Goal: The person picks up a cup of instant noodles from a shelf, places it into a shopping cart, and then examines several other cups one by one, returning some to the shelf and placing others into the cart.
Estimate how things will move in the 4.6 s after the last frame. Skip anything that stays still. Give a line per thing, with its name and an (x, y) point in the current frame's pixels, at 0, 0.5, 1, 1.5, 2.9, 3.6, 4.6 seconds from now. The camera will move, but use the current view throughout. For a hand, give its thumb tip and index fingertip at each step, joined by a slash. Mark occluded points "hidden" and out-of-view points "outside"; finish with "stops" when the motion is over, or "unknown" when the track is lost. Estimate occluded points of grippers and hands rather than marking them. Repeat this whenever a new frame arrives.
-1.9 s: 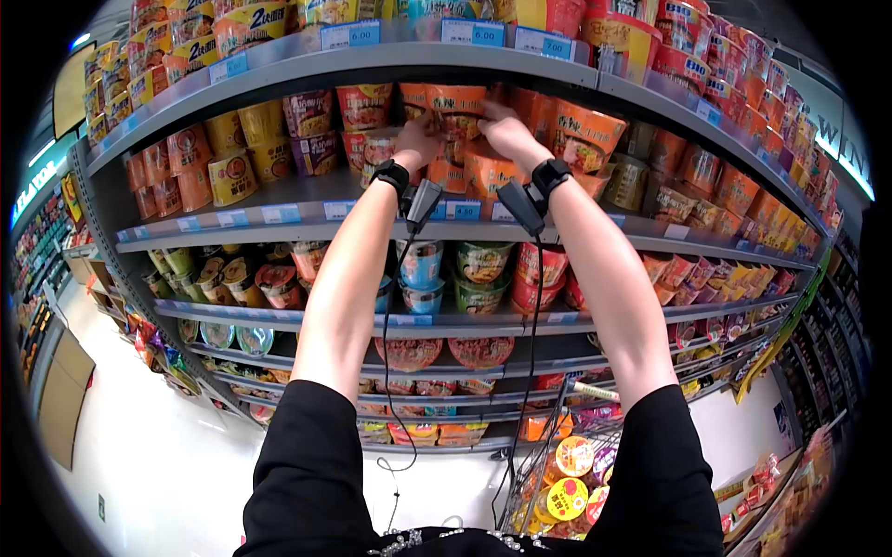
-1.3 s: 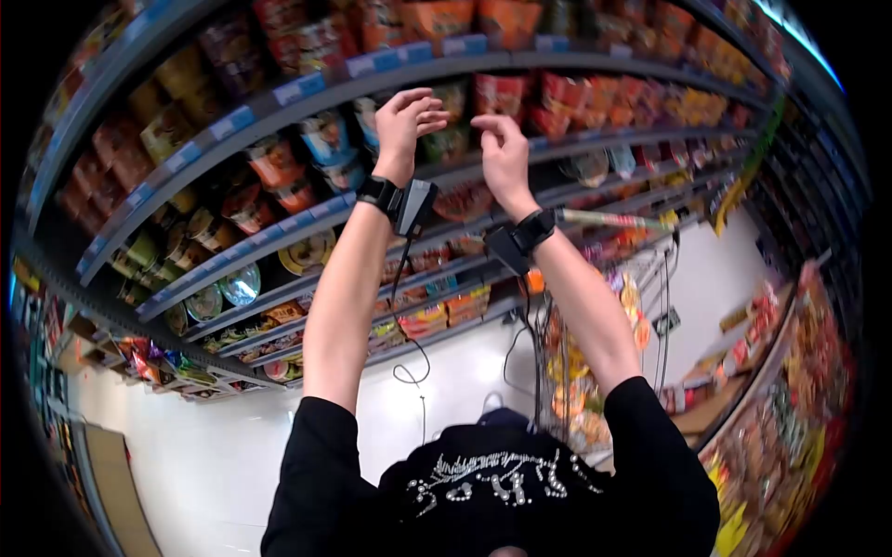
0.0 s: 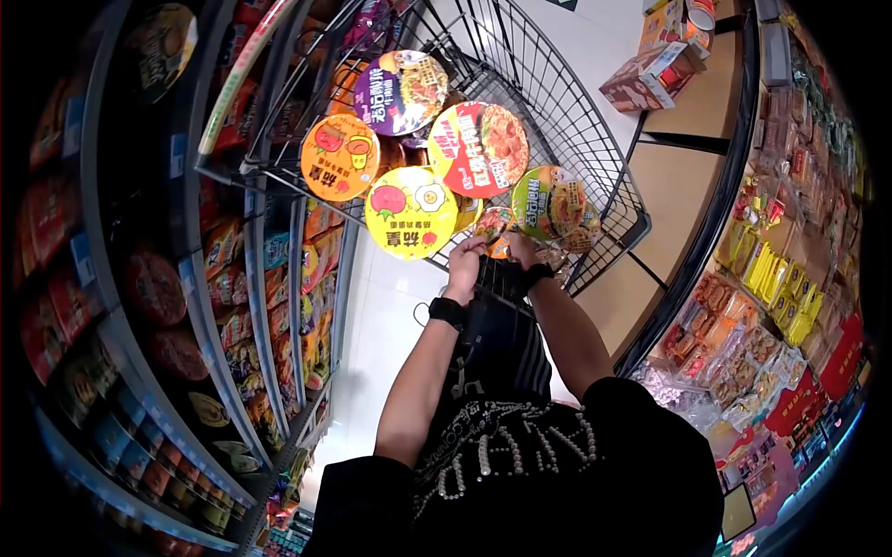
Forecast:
orange spicy beef noodle cup: (495, 231) (500, 242) (508, 237) (504, 229) (370, 417) (366, 433) (366, 434)
left hand: (480, 246)/(484, 234) (488, 232)/(483, 234) (496, 228)/(493, 223) (493, 235)/(488, 232) (341, 429)/(344, 407) (339, 444)/(343, 429) (340, 443)/(346, 427)
right hand: (504, 225)/(504, 234) (511, 228)/(511, 227) (515, 219)/(518, 212) (518, 221)/(521, 213) (380, 413)/(374, 387) (371, 428)/(362, 415) (370, 431)/(362, 418)

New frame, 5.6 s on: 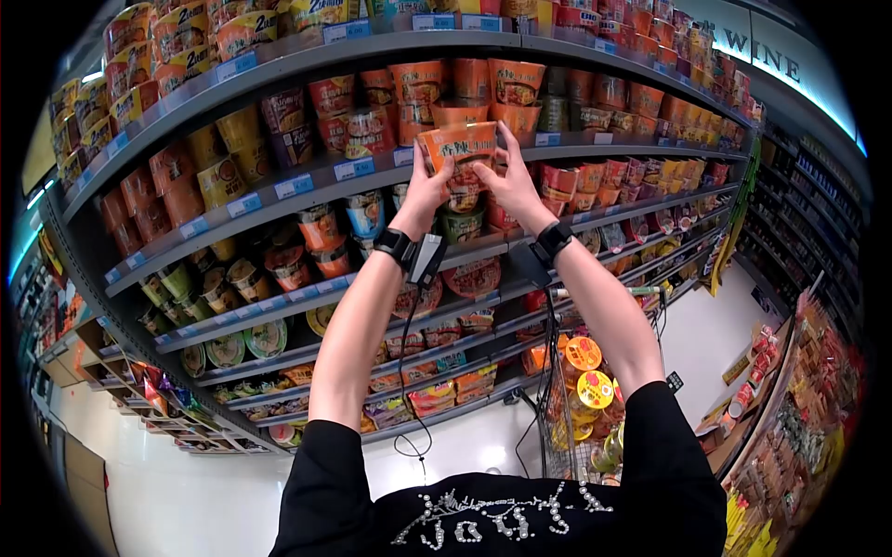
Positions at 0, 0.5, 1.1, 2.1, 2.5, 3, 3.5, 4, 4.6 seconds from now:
orange spicy beef noodle cup: (460, 149) (463, 80) stops
yellow tomato egg noodle cup: (594, 390) (594, 390) (594, 390) (594, 390) (594, 390) (595, 390) (557, 390) (429, 396) (372, 386)
left hand: (452, 154)/(429, 139) (451, 114)/(439, 76) (477, 176)/(480, 161) (555, 425)/(559, 424) (575, 396)/(573, 394) (584, 396)/(583, 375) (552, 376)/(543, 366) (402, 391)/(411, 383) (345, 382)/(357, 374)
right hand: (479, 163)/(503, 122) (474, 94)/(498, 57) (500, 174)/(507, 156) (589, 464)/(585, 462) (605, 426)/(603, 422) (599, 410)/(606, 399) (580, 392)/(580, 389) (455, 391)/(446, 390) (394, 377)/(377, 374)

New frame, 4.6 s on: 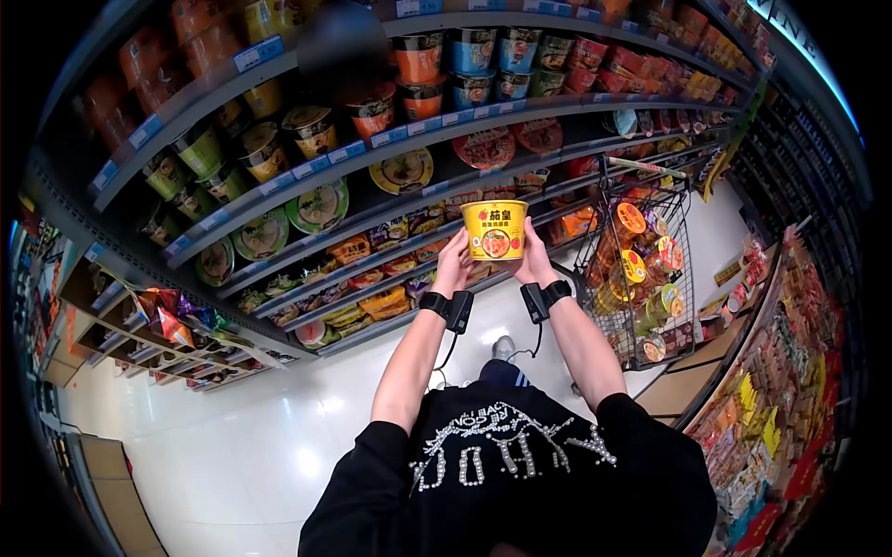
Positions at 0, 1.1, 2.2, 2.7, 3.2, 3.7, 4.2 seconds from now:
yellow tomato egg noodle cup: (495, 230) outside hidden hidden hidden hidden hidden
orange tomato beef noodle cup: (630, 220) (630, 220) (630, 220) (630, 220) (630, 220) (639, 220) (607, 244)
left hand: (464, 229)/(470, 221) (334, 1)/(321, 3) (529, 292)/(533, 291) (593, 292)/(592, 293) (623, 222)/(613, 215) (632, 228)/(632, 217) (604, 237)/(591, 229)
right hand: (530, 214)/(501, 216) outside (583, 295)/(584, 285) (623, 331)/(622, 325) (643, 237)/(641, 239) (651, 226)/(647, 221) (632, 233)/(623, 232)

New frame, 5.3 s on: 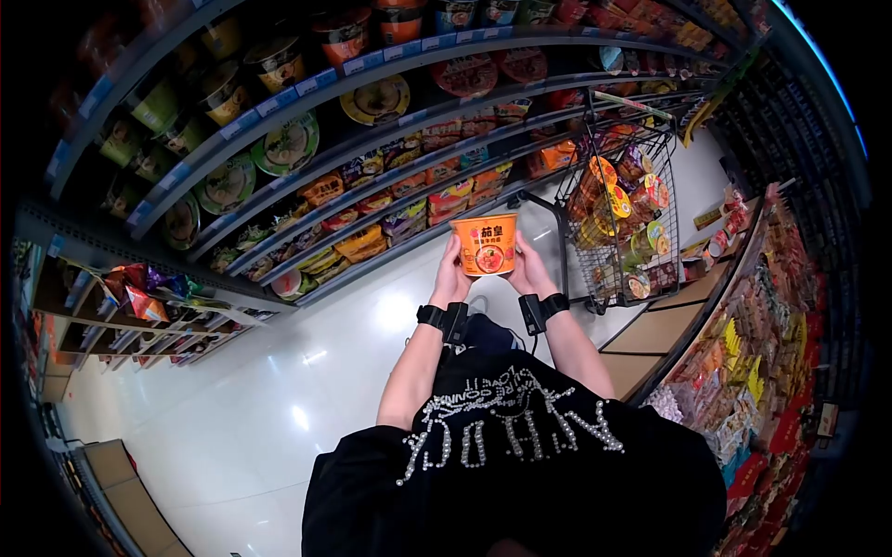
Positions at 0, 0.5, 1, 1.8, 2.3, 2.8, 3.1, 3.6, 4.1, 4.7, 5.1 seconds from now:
orange tomato beef noodle cup: (486, 244) (490, 247) (484, 245) (134, 73) hidden hidden hidden (59, 114) hidden hidden hidden
left hand: (454, 232)/(467, 225) (458, 236)/(471, 227) (450, 236)/(460, 224) (109, 76)/(109, 76) unknown
right hand: (519, 229)/(501, 226) (523, 233)/(506, 230) (516, 229)/(497, 228) (125, 64)/(156, 20) unknown

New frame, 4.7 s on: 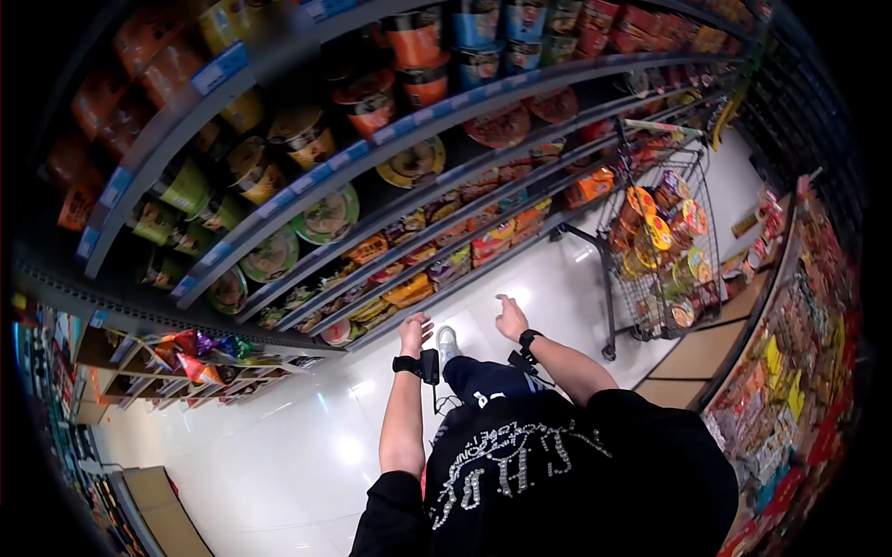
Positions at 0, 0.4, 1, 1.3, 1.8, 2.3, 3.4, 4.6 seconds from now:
orange tomato beef noodle cup: (640, 203) (640, 203) (640, 203) (640, 203) (640, 203) (640, 203) (560, 304) (499, 299)
wire shopping cart: (661, 237) (661, 237) (680, 215) (676, 218) (665, 234) (650, 264) (545, 314) (545, 314)
left hand: (420, 316)/(421, 309) (514, 316)/(519, 311) (542, 297)/(544, 293) (555, 295)/(556, 291) (602, 260)/(602, 259) (624, 252)/(625, 251) (558, 290)/(549, 282) (475, 288)/(475, 279)
right hand: (500, 312)/(499, 293) (616, 324)/(618, 310) (640, 230)/(649, 219) (639, 228)/(645, 217) (639, 240)/(639, 226) (630, 270)/(629, 255) (576, 337)/(577, 325) (513, 304)/(514, 281)

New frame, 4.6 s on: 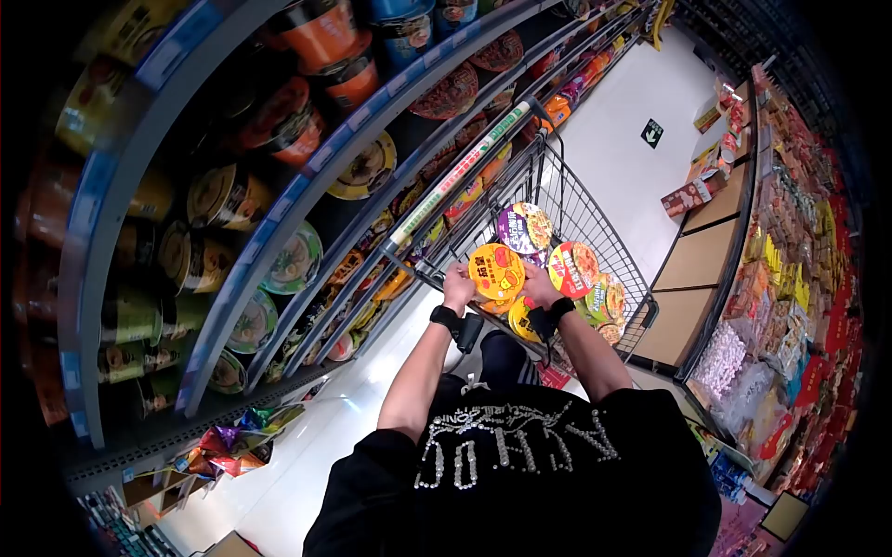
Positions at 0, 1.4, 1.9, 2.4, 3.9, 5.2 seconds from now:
orange tomato beef noodle cup: (496, 273) (429, 367) (423, 375) (351, 222) (50, 254) hidden
left hand: (472, 277)/(469, 267) (403, 329)/(428, 320) (396, 336)/(422, 327) (260, 279)/(273, 214) unknown
right hand: (516, 282)/(510, 257) (476, 334)/(459, 320) (466, 341)/(450, 327) (365, 266)/(361, 198) unknown

